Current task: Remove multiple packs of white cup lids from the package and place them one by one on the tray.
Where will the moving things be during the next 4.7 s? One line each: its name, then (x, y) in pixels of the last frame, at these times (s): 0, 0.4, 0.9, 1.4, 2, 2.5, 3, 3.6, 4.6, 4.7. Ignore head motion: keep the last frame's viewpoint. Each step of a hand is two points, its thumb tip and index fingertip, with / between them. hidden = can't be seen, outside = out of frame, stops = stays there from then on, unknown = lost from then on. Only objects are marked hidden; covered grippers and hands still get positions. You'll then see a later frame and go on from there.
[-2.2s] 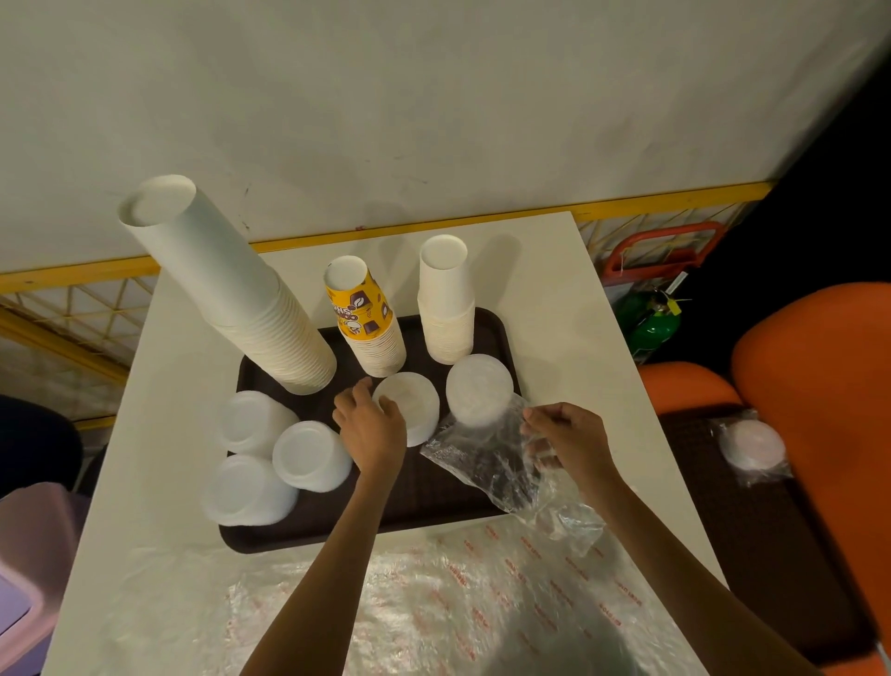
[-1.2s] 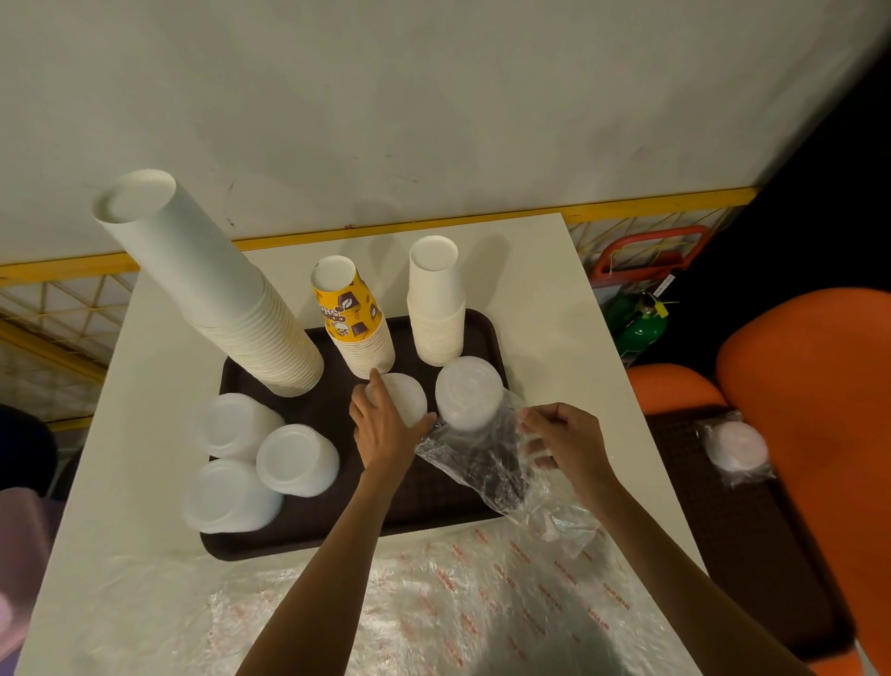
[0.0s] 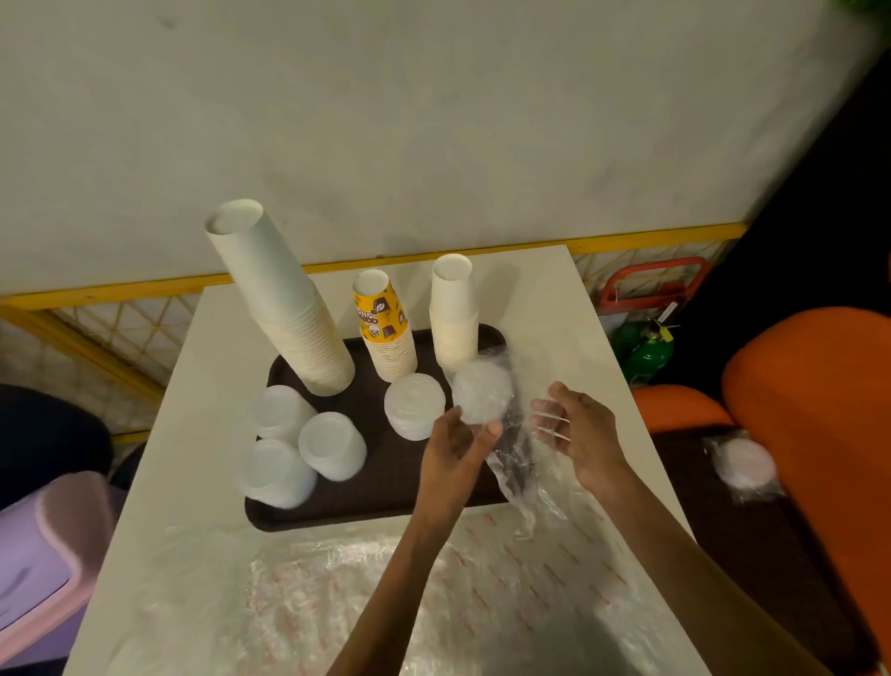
empty clear plastic bag: (512, 439) (508, 453) (522, 470) (509, 494) (499, 561) (523, 563) (544, 583) (490, 544) (468, 522) (462, 528)
left hand: (498, 424)/(473, 406) (487, 423)/(494, 431) (458, 467)/(466, 456) (425, 495)/(432, 505) (474, 497)/(488, 496) (461, 520)/(471, 543) (419, 495)/(426, 542) (394, 455)/(413, 463) (363, 512)/(377, 536) (355, 526)/(361, 540)
right hand: (548, 383)/(543, 395) (533, 394)/(527, 400) (574, 403)/(577, 409) (611, 430)/(607, 431) (495, 516)/(486, 517) (555, 484)/(541, 479) (569, 454)/(559, 462) (560, 536)/(539, 526) (567, 519)/(559, 522) (560, 527)/(554, 531)

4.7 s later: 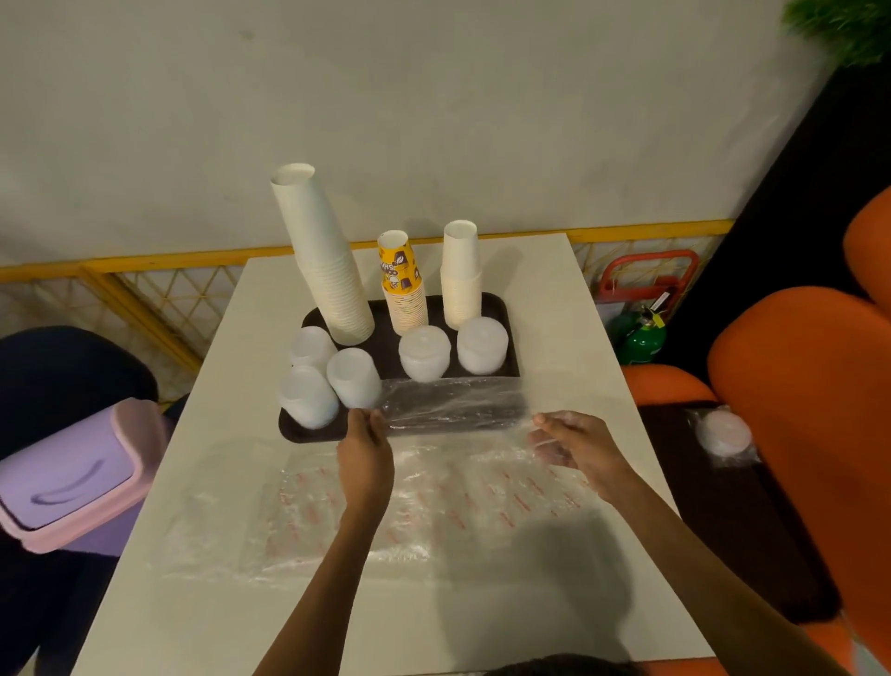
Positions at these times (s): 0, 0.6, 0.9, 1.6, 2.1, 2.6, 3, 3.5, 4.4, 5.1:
empty clear plastic bag: (457, 421) (416, 513) (394, 518) (397, 522) (405, 522) (420, 513) (442, 507) stops
plastic-wrapped pack of white lids: (724, 433) (724, 433) (724, 433) (724, 433) (724, 433) (724, 433) (724, 433) (724, 433) (724, 434) (750, 380)
left hand: (372, 412)/(376, 426) (333, 507)/(327, 502) (332, 513)/(326, 498) (378, 508)/(372, 484) (384, 511)/(374, 479) (390, 511)/(376, 482) (450, 465)/(444, 437) (700, 420)/(695, 403) (723, 422)/(702, 402) (752, 371)/(720, 372)
right hand: (534, 415)/(529, 421) (475, 501)/(497, 466) (432, 506)/(439, 483) (392, 508)/(389, 478) (402, 518)/(404, 484) (442, 498)/(456, 467) (516, 447)/(512, 444) (745, 432)/(737, 430) (731, 440)/(736, 448) (776, 381)/(768, 378)

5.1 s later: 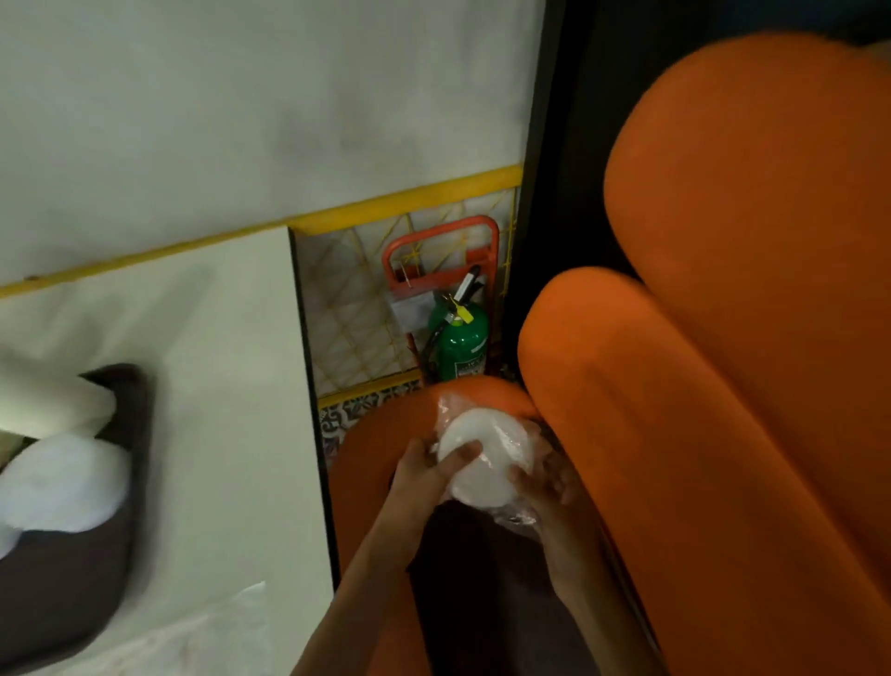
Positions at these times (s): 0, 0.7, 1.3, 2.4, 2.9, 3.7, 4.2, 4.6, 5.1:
plastic-wrapped pack of white lids: (484, 457) outside outside outside outside outside outside outside outside
left hand: (484, 444)/(459, 437) outside outside outside outside outside outside unknown
right hand: (501, 473)/(521, 437) outside outside outside outside outside unknown

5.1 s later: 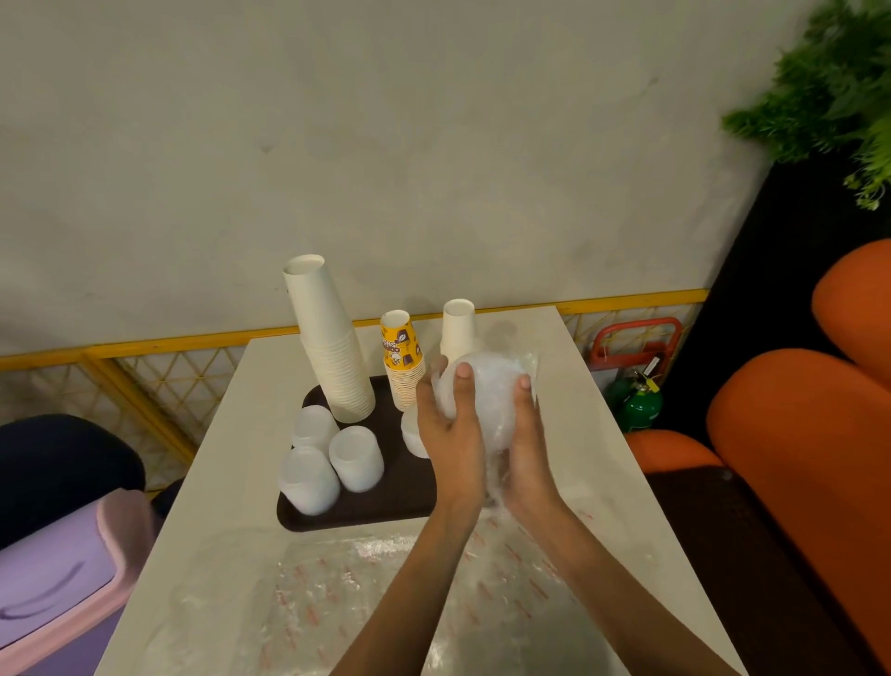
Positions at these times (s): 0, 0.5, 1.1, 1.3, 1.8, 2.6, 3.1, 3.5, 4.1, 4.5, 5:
plastic-wrapped pack of white lids: (486, 401) (476, 407) (509, 422) (501, 430) (503, 428) (503, 435) (500, 428) (505, 422) (518, 407) (519, 405) (511, 406)
left hand: (461, 367)/(443, 350) (490, 411)/(442, 387) (476, 390)/(478, 391) (470, 391)/(473, 388) (470, 406)/(473, 412) (479, 410)/(484, 407) (488, 427)/(484, 410) (492, 430)/(487, 401) (486, 440)/(489, 433) (485, 442)/(482, 439) (479, 384)/(464, 375)

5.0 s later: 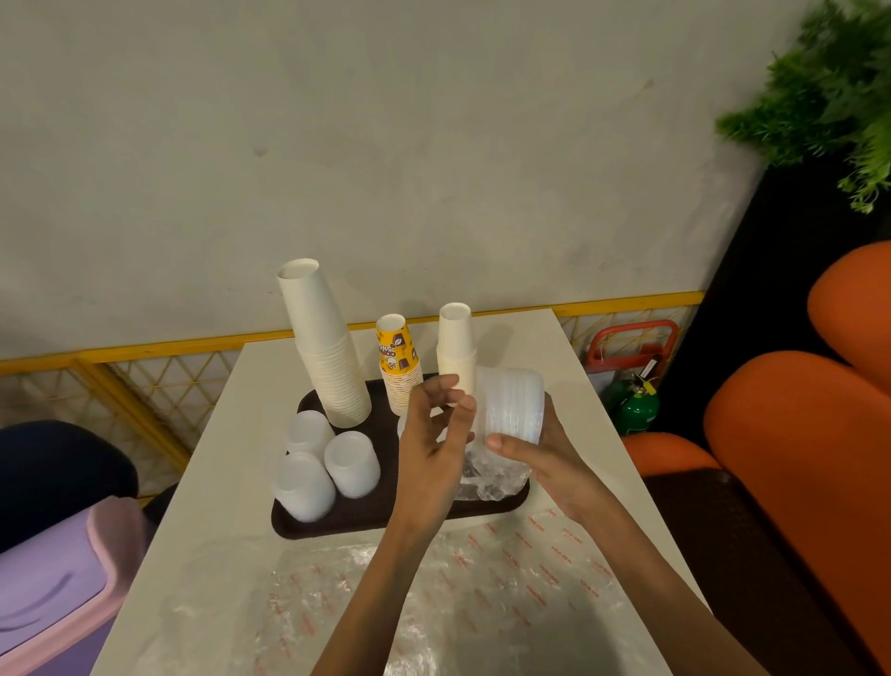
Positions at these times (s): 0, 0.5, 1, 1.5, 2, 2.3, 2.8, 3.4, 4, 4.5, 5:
plastic-wrapped pack of white lids: (508, 413) (502, 421) (502, 433) (504, 442) (497, 454) (519, 447) (535, 442) (535, 450) (530, 443) (523, 436) (511, 440)
small stack of white cup lids: hidden hidden hidden (464, 441) (457, 460) (448, 434) (445, 484) (448, 480) (445, 469) (457, 453) hidden
left hand: (475, 391)/(460, 381) (485, 415)/(481, 399) (481, 418)/(477, 403) (461, 438)/(452, 409) (457, 441)/(440, 422) (425, 423)/(413, 415) (426, 474)/(421, 474) (476, 493)/(417, 464) (449, 455)/(415, 438) (478, 417)/(480, 413) (499, 432)/(497, 434)
right hand: (476, 443)/(507, 385) (479, 448)/(501, 388) (483, 439)/(501, 392) (480, 449)/(514, 405) (470, 480)/(504, 420) (489, 464)/(530, 417) (512, 456)/(545, 427) (509, 461)/(550, 429) (505, 454)/(541, 422) (494, 451)/(527, 411) (489, 473)/(498, 426)

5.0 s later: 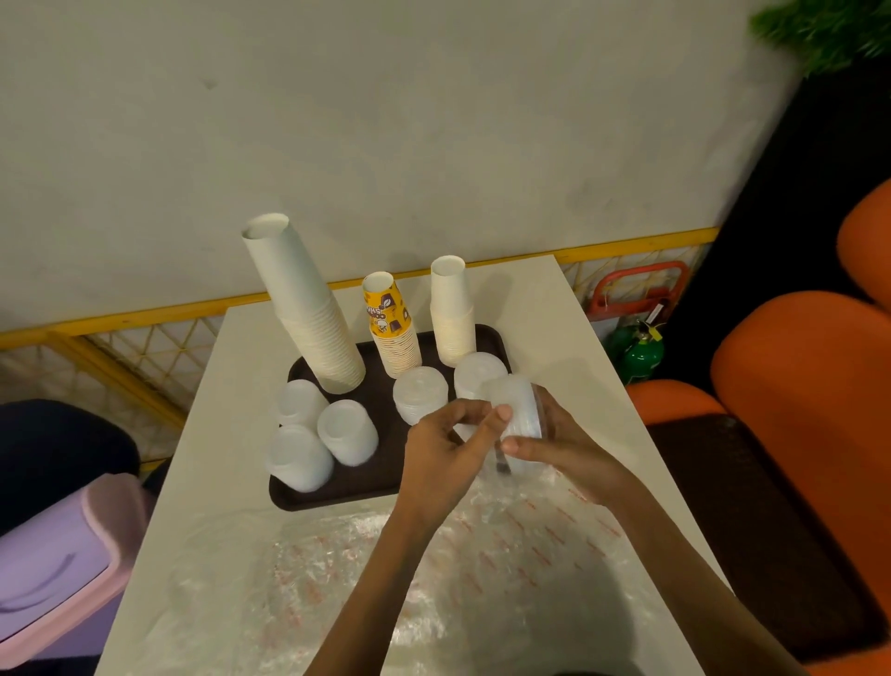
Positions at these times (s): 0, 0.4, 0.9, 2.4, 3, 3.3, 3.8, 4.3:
plastic-wrapped pack of white lids: (514, 414) (514, 423) (517, 420) (540, 403) (546, 407) (541, 407) (544, 405) (528, 403)
small stack of white cup lids: hidden hidden (490, 419) (447, 445) (446, 439) (443, 441) (448, 439) (453, 418)
left hand: (500, 408)/(498, 406) (502, 419)/(495, 413) (500, 420)/(490, 406) (429, 430)/(416, 429) (477, 448)/(408, 429) (472, 454)/(407, 425) (483, 451)/(412, 422) (456, 383)/(444, 365)
right hand: (490, 450)/(499, 397) (504, 435)/(502, 396) (495, 439)/(497, 392) (517, 413)/(547, 381) (523, 417)/(554, 388) (519, 418)/(549, 389) (521, 417)/(552, 386) (505, 422)/(529, 379)

